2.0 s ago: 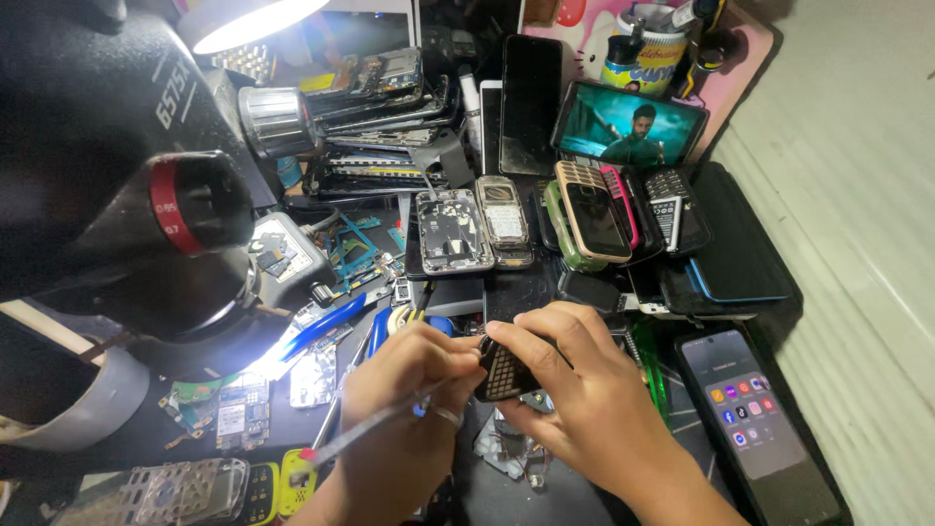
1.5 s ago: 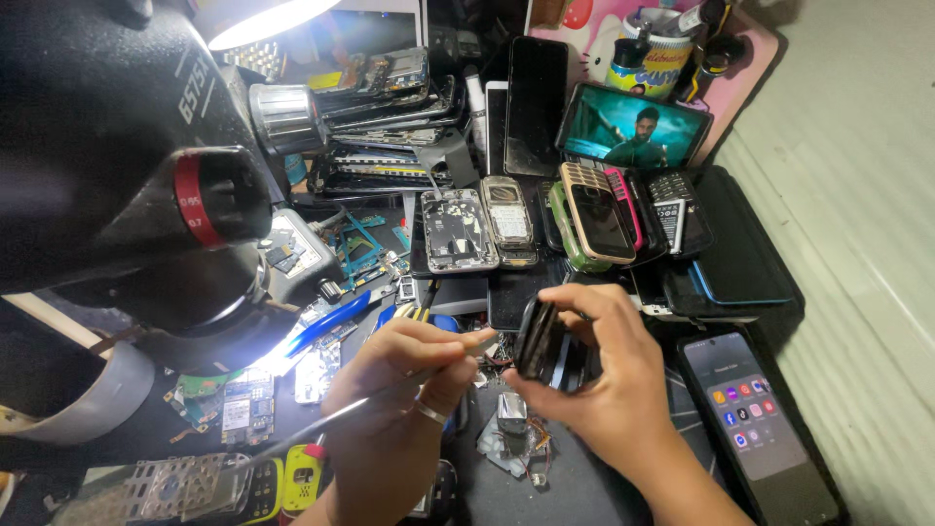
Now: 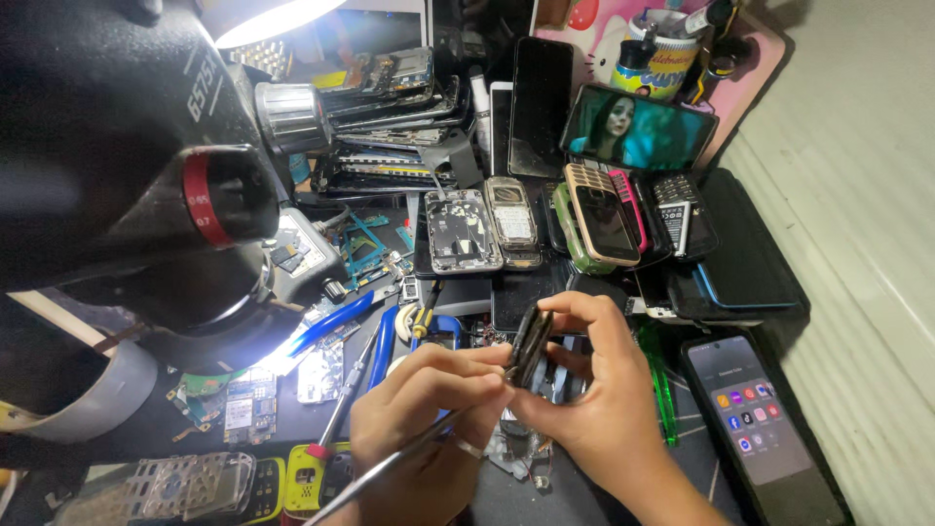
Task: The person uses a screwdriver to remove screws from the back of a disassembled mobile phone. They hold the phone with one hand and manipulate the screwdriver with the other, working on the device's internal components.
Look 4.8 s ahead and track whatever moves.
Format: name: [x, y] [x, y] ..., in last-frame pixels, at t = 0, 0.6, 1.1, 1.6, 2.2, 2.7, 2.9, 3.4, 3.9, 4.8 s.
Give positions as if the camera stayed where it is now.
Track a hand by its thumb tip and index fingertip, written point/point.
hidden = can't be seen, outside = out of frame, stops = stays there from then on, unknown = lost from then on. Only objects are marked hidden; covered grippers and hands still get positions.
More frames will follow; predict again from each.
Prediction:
black keypad mobile phone: [532, 348] [543, 350] [546, 353] [553, 349] [532, 344] [543, 344] [550, 339] [538, 338] [558, 327] [544, 334]
thin metal screwdriver tool: [397, 457] [408, 456] [416, 466] [471, 481] [413, 463] [462, 470] [460, 471] [408, 433] [460, 468] hidden
left hand: [503, 390]/[490, 383] [508, 390]/[495, 380] [512, 407]/[504, 398] [521, 431]/[522, 410] [506, 394]/[477, 401] [512, 398]/[495, 417] [512, 396]/[493, 420] [510, 385]/[479, 397] [525, 396]/[504, 410] [531, 420]/[510, 448]
right hand: [509, 391]/[545, 306] [521, 380]/[569, 313] [513, 387]/[578, 321] [515, 386]/[596, 331] [506, 379]/[556, 316] [517, 378]/[565, 317] [523, 368]/[572, 318] [526, 362]/[553, 316] [569, 327]/[582, 290] [549, 345]/[562, 303]

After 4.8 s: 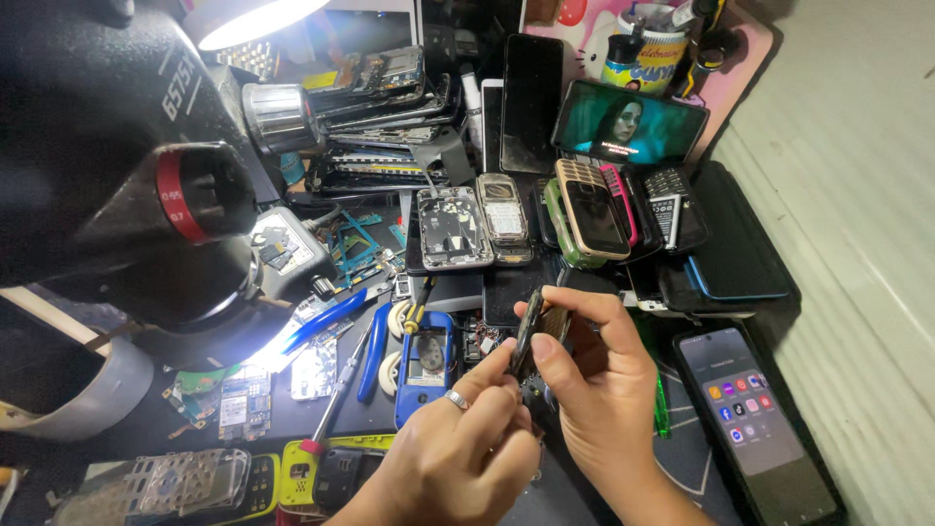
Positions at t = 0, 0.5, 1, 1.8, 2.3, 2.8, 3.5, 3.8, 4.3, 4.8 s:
black keypad mobile phone: [532, 332] [548, 320] [564, 311] [563, 307] [562, 323] [553, 318] [553, 310] [563, 305] [552, 301] [562, 309]
thin metal screwdriver tool: hidden hidden [442, 468] [414, 506] [409, 403] [422, 424] [444, 458] [459, 460] [425, 439] [433, 450]
left hand: [520, 417]/[498, 445] [515, 396]/[491, 424] [515, 398]/[496, 408] [506, 383]/[494, 395] [497, 386]/[466, 397] [517, 399]/[506, 416] [509, 383]/[492, 395] [515, 391]/[497, 395] [501, 373]/[484, 369] [497, 375]/[489, 374]
right hand: [537, 342]/[551, 300] [526, 358]/[562, 287] [588, 303]/[606, 264] [557, 325]/[594, 270] [536, 347]/[575, 289] [537, 343]/[585, 287] [565, 315]/[586, 258] [589, 302]/[603, 254] [583, 308]/[600, 249] [566, 326]/[615, 250]

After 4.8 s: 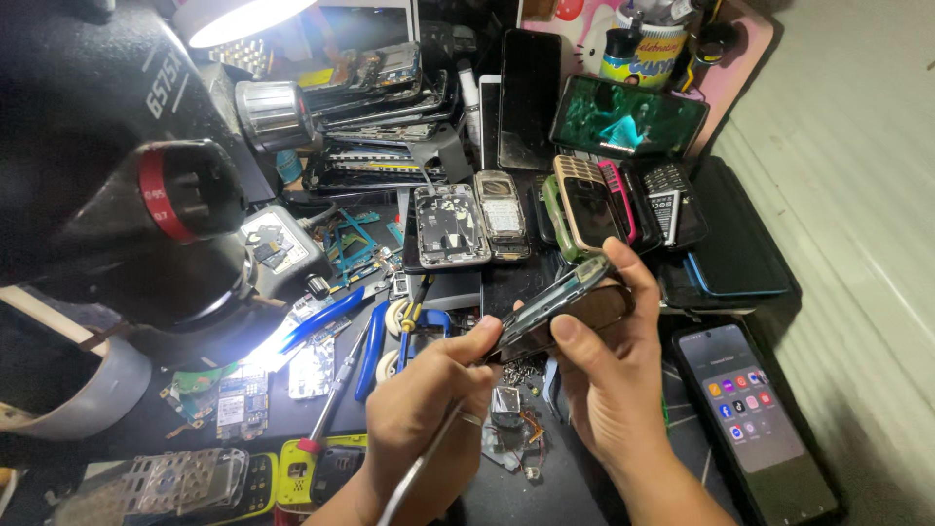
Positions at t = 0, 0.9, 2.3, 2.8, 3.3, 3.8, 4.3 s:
black keypad mobile phone: [557, 307] [574, 300] [513, 319] [522, 361] [525, 349] [527, 355] [534, 345]
thin metal screwdriver tool: [428, 450] [428, 469] [338, 397] [365, 386] [370, 389] [405, 431] [377, 421]
left hand: [492, 374]/[484, 373] [500, 375]/[474, 405] [445, 354]/[430, 364] [463, 365]/[443, 369] [462, 357]/[444, 361] [484, 379]/[466, 386] [480, 383]/[462, 386]
right hand: [561, 324]/[610, 247] [582, 305]/[594, 247] [512, 395]/[596, 246] [497, 392]/[514, 302] [496, 385]/[515, 307] [501, 387]/[527, 321] [506, 380]/[544, 320]

